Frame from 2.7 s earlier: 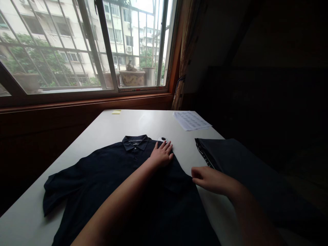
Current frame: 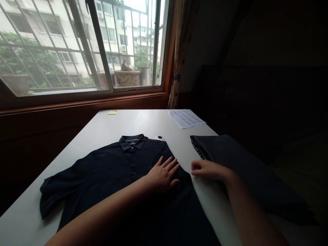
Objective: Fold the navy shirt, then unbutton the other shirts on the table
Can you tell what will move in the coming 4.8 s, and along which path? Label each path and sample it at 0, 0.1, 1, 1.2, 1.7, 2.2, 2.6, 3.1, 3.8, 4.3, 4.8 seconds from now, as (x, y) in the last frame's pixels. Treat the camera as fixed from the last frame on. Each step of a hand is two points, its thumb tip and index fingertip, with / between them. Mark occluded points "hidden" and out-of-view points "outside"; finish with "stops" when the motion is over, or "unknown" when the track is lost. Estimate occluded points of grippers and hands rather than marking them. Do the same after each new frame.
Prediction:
navy short-sleeved shirt: (131, 193) (131, 193) (131, 193) (132, 194) (133, 196) (133, 197) (134, 198) (136, 197) (136, 198) (131, 205) (133, 201)
left hand: (179, 182)/(181, 166) (180, 182)/(182, 166) (168, 151)/(168, 140) (171, 156)/(170, 143) (191, 201)/(191, 177) (163, 184)/(166, 165) (127, 174)/(131, 158) (66, 172)/(67, 162) (48, 179)/(45, 179) (75, 170)/(77, 155) (61, 204)/(72, 188)
right hand: (192, 174)/(194, 174) (187, 166)/(192, 171) (187, 178)/(193, 175) (189, 180)/(192, 174) (190, 162)/(193, 167) (188, 161)/(193, 166) (188, 161)/(194, 166) (188, 161)/(194, 166) (188, 160)/(193, 166) (187, 160)/(193, 166) (181, 160)/(187, 164)

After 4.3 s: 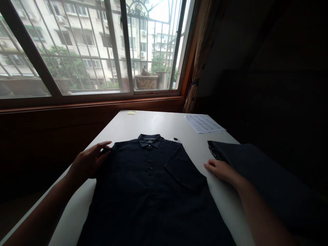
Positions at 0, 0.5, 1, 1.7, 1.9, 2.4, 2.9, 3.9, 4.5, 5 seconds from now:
navy short-sleeved shirt: (151, 192) (151, 191) (149, 191) (147, 190) (147, 189) (147, 187) stops
left hand: (110, 155)/(111, 143) (97, 180)/(104, 170) (99, 183)/(104, 179) (98, 185)/(105, 177) (99, 187)/(108, 181) (100, 187)/(109, 178) (98, 186)/(104, 179) (102, 191)/(111, 186) (104, 193)/(116, 182) (101, 197)/(113, 191)
right hand: (204, 164)/(210, 171) (198, 162)/(203, 167) (137, 152)/(136, 146) (122, 143)/(123, 141) (119, 145)/(121, 142) (119, 145)/(122, 139) (125, 163)/(126, 148) (117, 155)/(116, 147) (115, 160)/(112, 154) (112, 157)/(113, 149)

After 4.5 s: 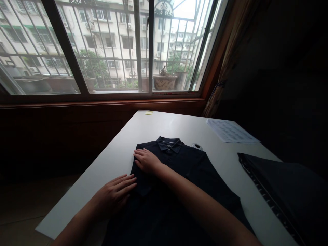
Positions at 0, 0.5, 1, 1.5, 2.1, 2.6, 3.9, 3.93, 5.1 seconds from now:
navy short-sleeved shirt: (168, 195) (168, 195) (168, 197) (168, 198) (168, 200) (167, 200) (169, 201) (169, 201) (171, 199)
left hand: (127, 194)/(139, 185) (125, 198)/(136, 194) (122, 194)/(128, 191) (121, 190)/(124, 191) (120, 190)/(124, 187) (119, 190)/(125, 186) (154, 160)/(149, 149) (154, 160)/(149, 149) (169, 176)/(170, 162)
right hand: (136, 161)/(133, 154) (133, 158)/(133, 149) (140, 159)/(138, 150) (144, 193)/(139, 178) (148, 183)/(145, 182) (151, 186)/(148, 185) (183, 178)/(175, 169) (187, 174)/(181, 165) (196, 165)/(198, 156)

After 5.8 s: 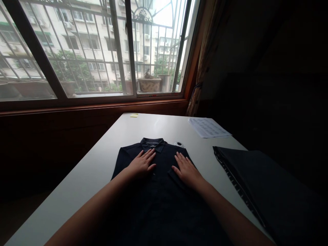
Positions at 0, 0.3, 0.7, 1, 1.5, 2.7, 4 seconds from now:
left hand: (157, 165)/(157, 154) (157, 166)/(157, 154) (155, 168)/(157, 156) (150, 167)/(156, 161) (149, 165)/(155, 160) stops

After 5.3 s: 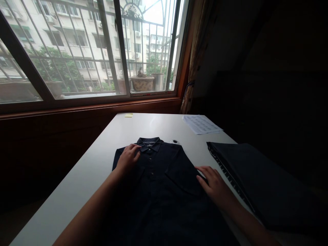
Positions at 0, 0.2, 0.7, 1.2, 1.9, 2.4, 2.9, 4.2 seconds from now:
navy short-sleeved shirt: (153, 195) (153, 195) (153, 193) (148, 187) (147, 183) (155, 182) (158, 184) (155, 181)
left hand: (139, 153)/(142, 148) (125, 148)/(127, 143) (122, 148)/(122, 145) (103, 147)/(103, 144) (87, 150)/(85, 149) (83, 160)/(80, 155) unknown
right hand: (199, 176)/(194, 167) (207, 188)/(205, 176) (215, 204)/(209, 184) (190, 165)/(187, 156) (191, 171)/(187, 158) (196, 157)/(194, 151) (188, 147)/(187, 142) (216, 204)/(211, 195)

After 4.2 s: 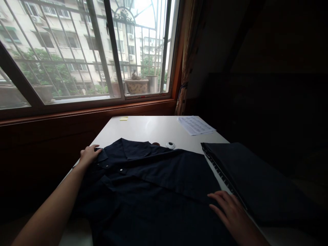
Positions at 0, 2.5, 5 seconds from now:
right hand: (212, 206)/(207, 197) (216, 180)/(213, 173) (228, 215)/(218, 195)

